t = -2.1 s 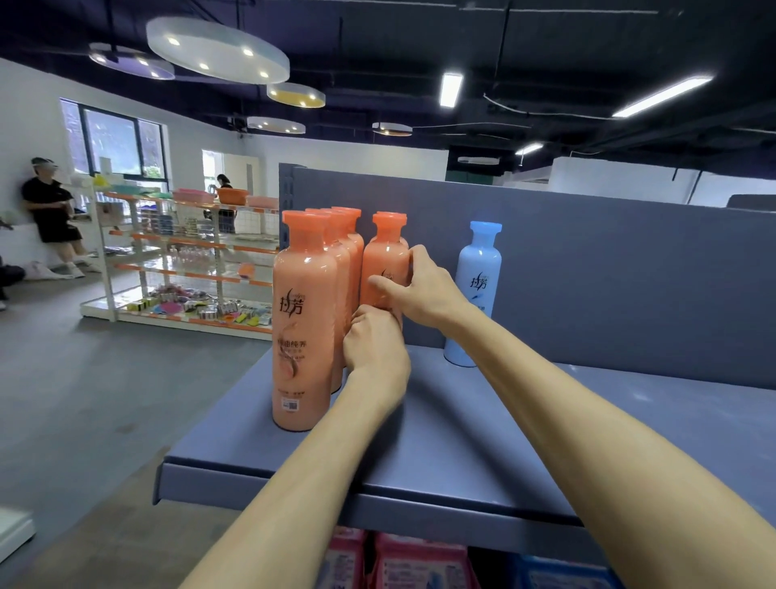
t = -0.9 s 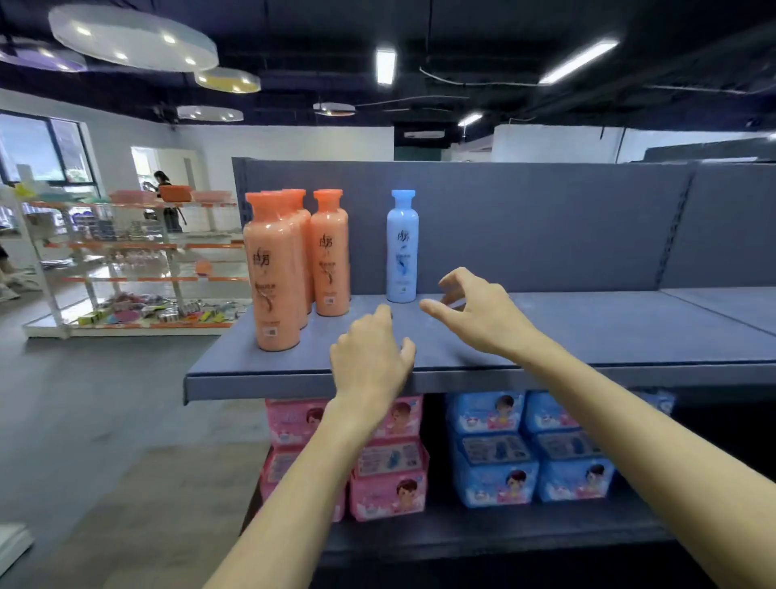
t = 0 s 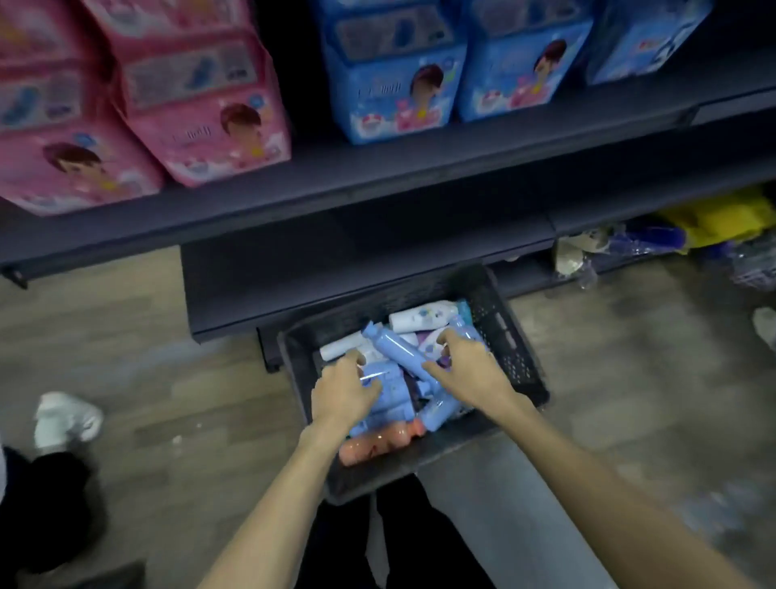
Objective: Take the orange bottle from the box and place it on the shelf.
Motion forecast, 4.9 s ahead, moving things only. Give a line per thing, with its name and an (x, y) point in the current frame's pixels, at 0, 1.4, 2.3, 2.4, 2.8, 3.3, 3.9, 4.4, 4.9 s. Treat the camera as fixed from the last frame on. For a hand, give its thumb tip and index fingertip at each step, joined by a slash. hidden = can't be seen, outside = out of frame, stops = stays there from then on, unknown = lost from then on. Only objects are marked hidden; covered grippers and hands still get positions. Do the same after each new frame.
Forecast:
orange bottle: (380, 442) (388, 386) hidden hidden hidden hidden hidden hidden hidden
left hand: (377, 381)/(367, 367) (397, 404)/(379, 401) (357, 9)/outside outside unknown
right hand: (425, 363)/(443, 350) (389, 386)/(398, 372) unknown

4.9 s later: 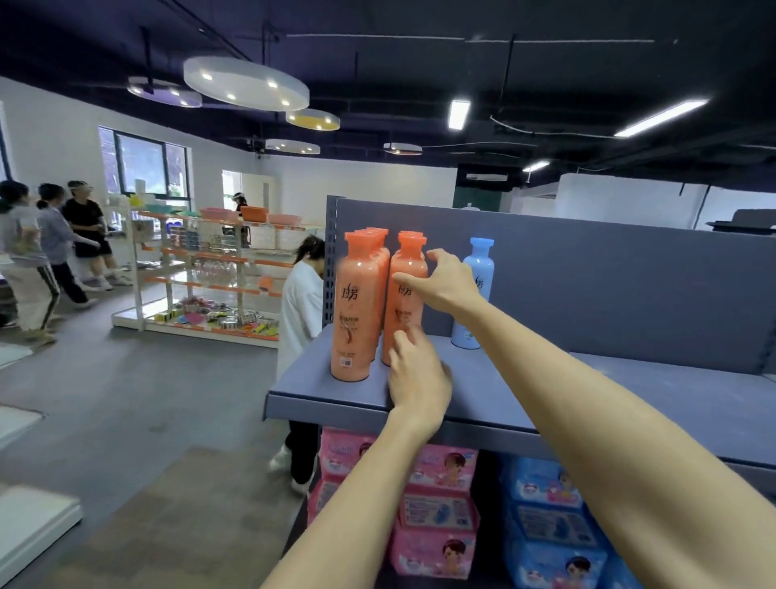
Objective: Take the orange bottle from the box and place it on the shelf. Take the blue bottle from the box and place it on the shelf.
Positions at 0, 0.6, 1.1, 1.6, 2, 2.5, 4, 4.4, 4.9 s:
blue bottle: outside outside outside outside outside outside outside (569, 501) (526, 317)
left hand: (434, 362)/(413, 330) (539, 529)/(516, 481) outside outside outside outside outside (588, 511)/(553, 467) (549, 346)/(506, 321)
right hand: (396, 274)/(425, 257) (562, 512)/(570, 491) outside outside outside outside outside (531, 568)/(558, 521) (499, 390)/(520, 368)

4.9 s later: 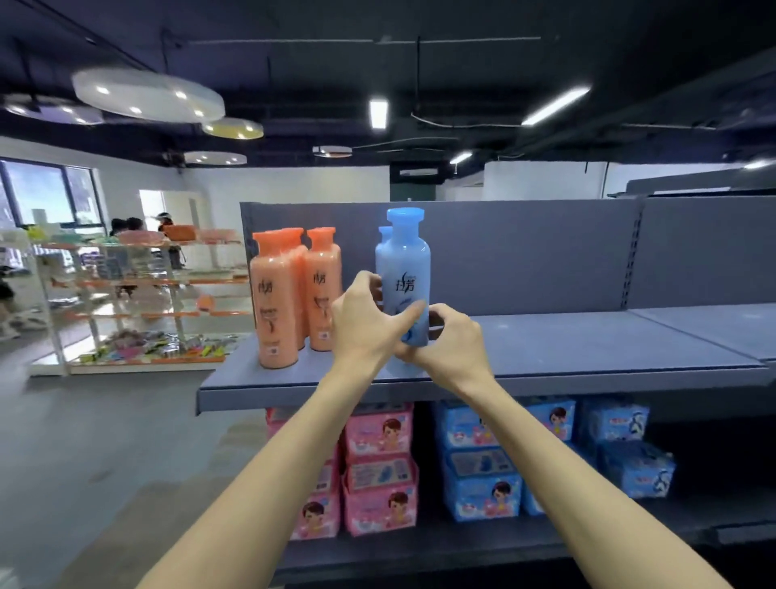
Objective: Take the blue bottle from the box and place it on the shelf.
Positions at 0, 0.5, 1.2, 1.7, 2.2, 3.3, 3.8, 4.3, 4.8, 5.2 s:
blue bottle: (403, 282) (396, 295) (392, 276) stops
left hand: (422, 301)/(389, 288) (405, 301)/(382, 297) (399, 285)/(379, 283) (398, 285)/(378, 282) (397, 303)/(381, 296) outside outside outside outside outside
right hand: (392, 345)/(411, 326) (386, 341)/(404, 328) (389, 314)/(408, 304) (389, 313)/(406, 302) (396, 324)/(421, 312) outside outside outside outside outside

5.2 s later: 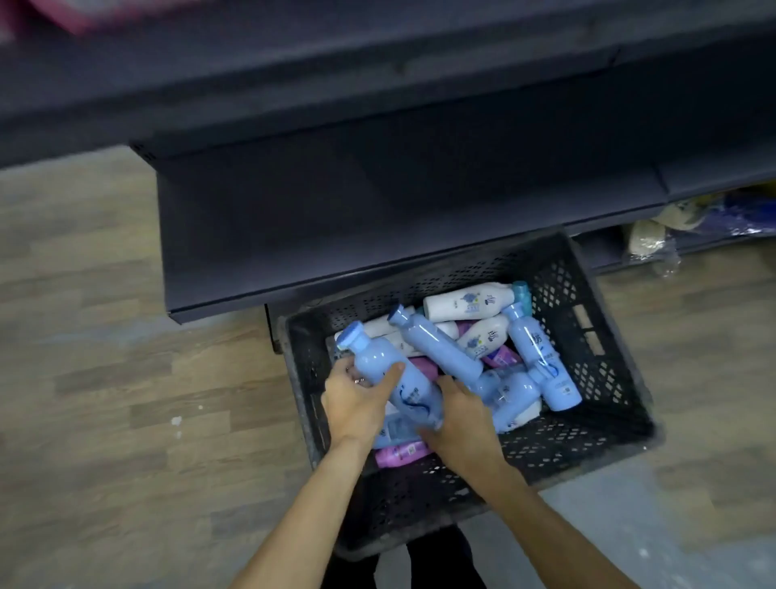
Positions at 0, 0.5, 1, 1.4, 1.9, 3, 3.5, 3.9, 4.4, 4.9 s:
blue bottle: (390, 370) (572, 108) hidden hidden hidden hidden hidden hidden hidden hidden
left hand: (402, 364)/(374, 363) (570, 161)/(439, 66) unknown
right hand: (419, 423)/(433, 389) (427, 340)/(506, 265) unknown

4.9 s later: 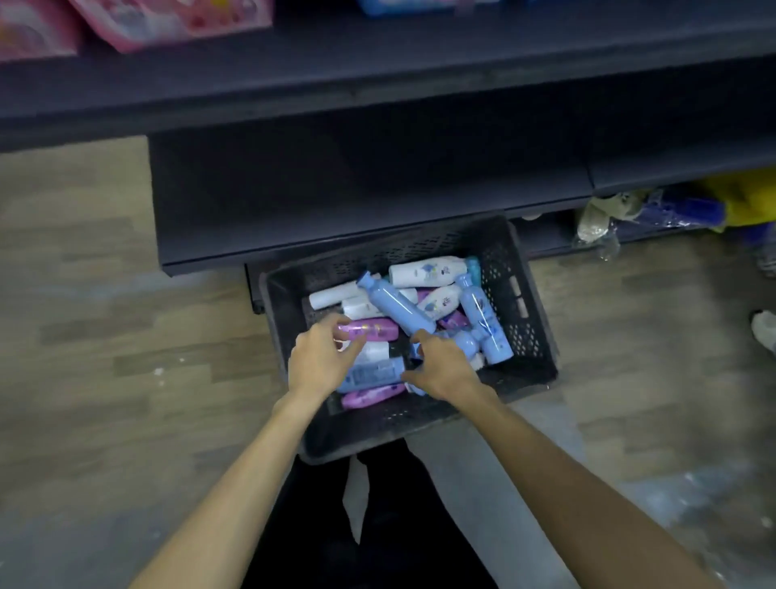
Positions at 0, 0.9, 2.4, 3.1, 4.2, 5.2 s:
left hand: (367, 337)/(353, 325) (390, 336)/(378, 333) unknown
right hand: (402, 373)/(415, 347) (408, 331)/(415, 316) unknown

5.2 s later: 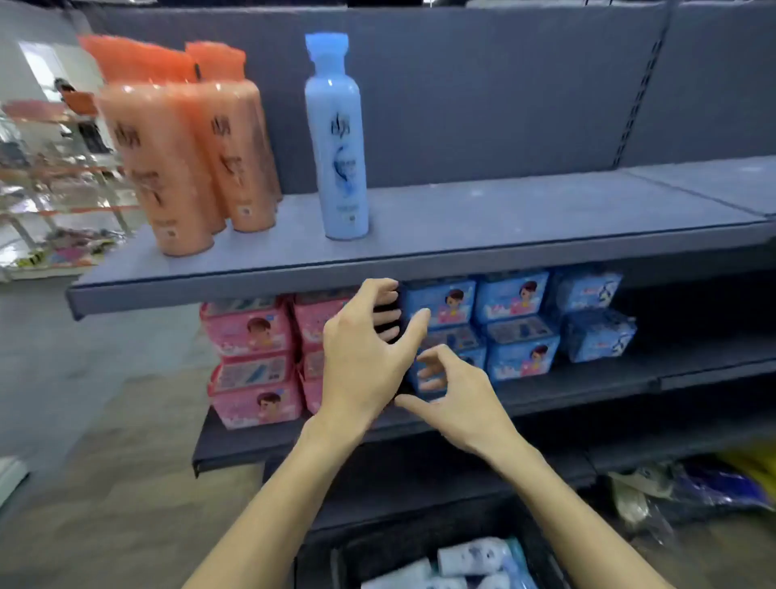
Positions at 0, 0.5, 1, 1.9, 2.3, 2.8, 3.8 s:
blue bottle: hidden outside outside outside outside (418, 566) (442, 255)
left hand: (425, 312)/(402, 287) (428, 559)/(410, 550) outside outside outside (420, 561)/(404, 542) (488, 262)/(421, 232)
right hand: (394, 400)/(414, 362) outside outside outside outside outside/(433, 584) (418, 341)/(438, 303)

